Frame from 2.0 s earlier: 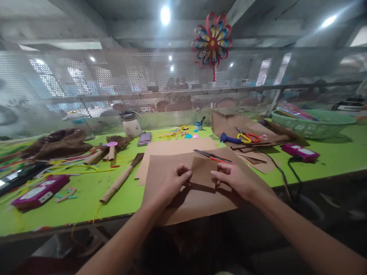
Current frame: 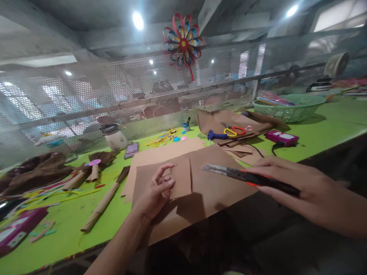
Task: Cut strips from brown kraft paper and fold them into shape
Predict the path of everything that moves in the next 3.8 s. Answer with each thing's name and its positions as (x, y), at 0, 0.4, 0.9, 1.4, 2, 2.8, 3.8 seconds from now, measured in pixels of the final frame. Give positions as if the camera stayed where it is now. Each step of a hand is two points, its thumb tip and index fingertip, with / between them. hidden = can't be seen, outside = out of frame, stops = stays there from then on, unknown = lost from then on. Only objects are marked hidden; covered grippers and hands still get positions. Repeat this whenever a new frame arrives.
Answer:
orange and black utility knife: (248, 177) (240, 174) (241, 173) (239, 175) (240, 174) (233, 194) (229, 205)
small folded kraft paper piece: (180, 178) (184, 181) (184, 183) (185, 184) (185, 183) (190, 184) (199, 192)
left hand: (177, 183)/(172, 167) (177, 183)/(175, 166) (178, 184)/(177, 166) (178, 184)/(177, 166) (178, 184)/(177, 166) (183, 183)/(181, 168) (195, 192)/(198, 194)
right hand: (265, 191)/(245, 172) (254, 185)/(235, 170) (255, 182)/(237, 169) (256, 183)/(237, 172) (255, 183)/(236, 171) (245, 197)/(227, 190) (240, 205)/(224, 198)

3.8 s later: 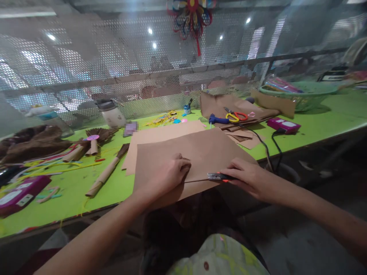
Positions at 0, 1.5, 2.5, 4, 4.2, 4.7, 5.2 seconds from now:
orange and black utility knife: (226, 178) (225, 175) (226, 178) (221, 183) (217, 182) (220, 155) (204, 137)
small folded kraft paper piece: (196, 169) (198, 169) (199, 172) (200, 173) stops
left hand: (192, 168)/(194, 171) (194, 170)/(201, 166) (196, 174)/(200, 175) (191, 177)/(203, 174) (191, 178)/(203, 174) (193, 174)/(200, 176) (199, 174)/(191, 163)
right hand: (233, 182)/(219, 175) (237, 179)/(223, 175) (238, 181)/(223, 175) (229, 188)/(216, 182) (228, 187)/(215, 181) (229, 161)/(220, 156) (205, 147)/(202, 143)

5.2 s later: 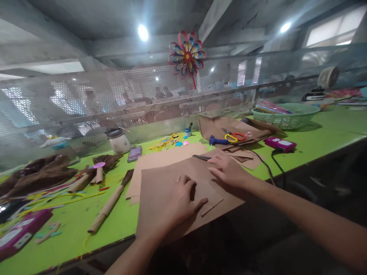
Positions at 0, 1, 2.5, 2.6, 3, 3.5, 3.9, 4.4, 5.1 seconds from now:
small folded kraft paper piece: (208, 201) (191, 184) (215, 128) (214, 126) (203, 124) (201, 126) (215, 136) (234, 150) (235, 154)
left hand: (207, 200)/(197, 188) (188, 182)/(192, 180) unknown
right hand: (210, 170)/(206, 165) (196, 178)/(195, 179) (219, 125)/(219, 128) (220, 123)/(219, 126) (212, 121)/(211, 123) (209, 128)/(209, 130) (229, 132)/(229, 135) (244, 156)/(245, 158) (248, 154)/(247, 159)

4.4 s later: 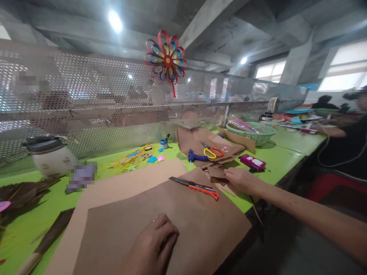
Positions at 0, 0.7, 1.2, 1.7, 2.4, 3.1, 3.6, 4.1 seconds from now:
orange and black utility knife: (196, 187) (196, 187) (196, 187) (196, 187) (196, 187) (196, 187) (189, 187) (201, 167)
large dark brown kraft paper sheet: (166, 218) (166, 218) (166, 218) (166, 218) (166, 218) (166, 218) (166, 218) (178, 248)
left hand: (177, 235)/(179, 242) (177, 235)/(179, 244) (178, 234)/(180, 243) (178, 235)/(181, 243) (178, 236)/(182, 244) (179, 237)/(182, 241) (170, 255)/(178, 233) outside
right hand: (227, 179)/(229, 182) (231, 178)/(230, 182) (221, 179)/(220, 179) (221, 184)/(216, 179) (221, 179)/(223, 176) (223, 216)/(215, 208) (195, 192)/(194, 190) (206, 169)/(205, 168)

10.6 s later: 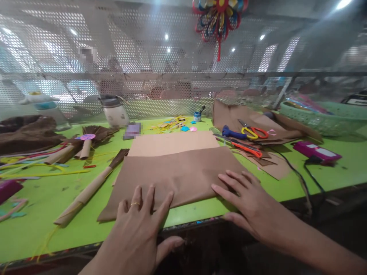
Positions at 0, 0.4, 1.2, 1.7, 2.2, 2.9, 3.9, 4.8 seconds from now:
left hand: (176, 234)/(172, 194) (174, 231)/(171, 194) (192, 234)/(194, 198) (201, 243)/(194, 199) (195, 239)/(194, 198) (193, 235)/(195, 199) (192, 237)/(194, 201) (200, 255)/(195, 203)
right hand: (225, 211)/(213, 188) (222, 218)/(211, 190) (218, 219)/(209, 190) (203, 240)/(194, 200) (206, 240)/(197, 199) (208, 240)/(197, 197) (223, 229)/(214, 192) (236, 224)/(226, 195)

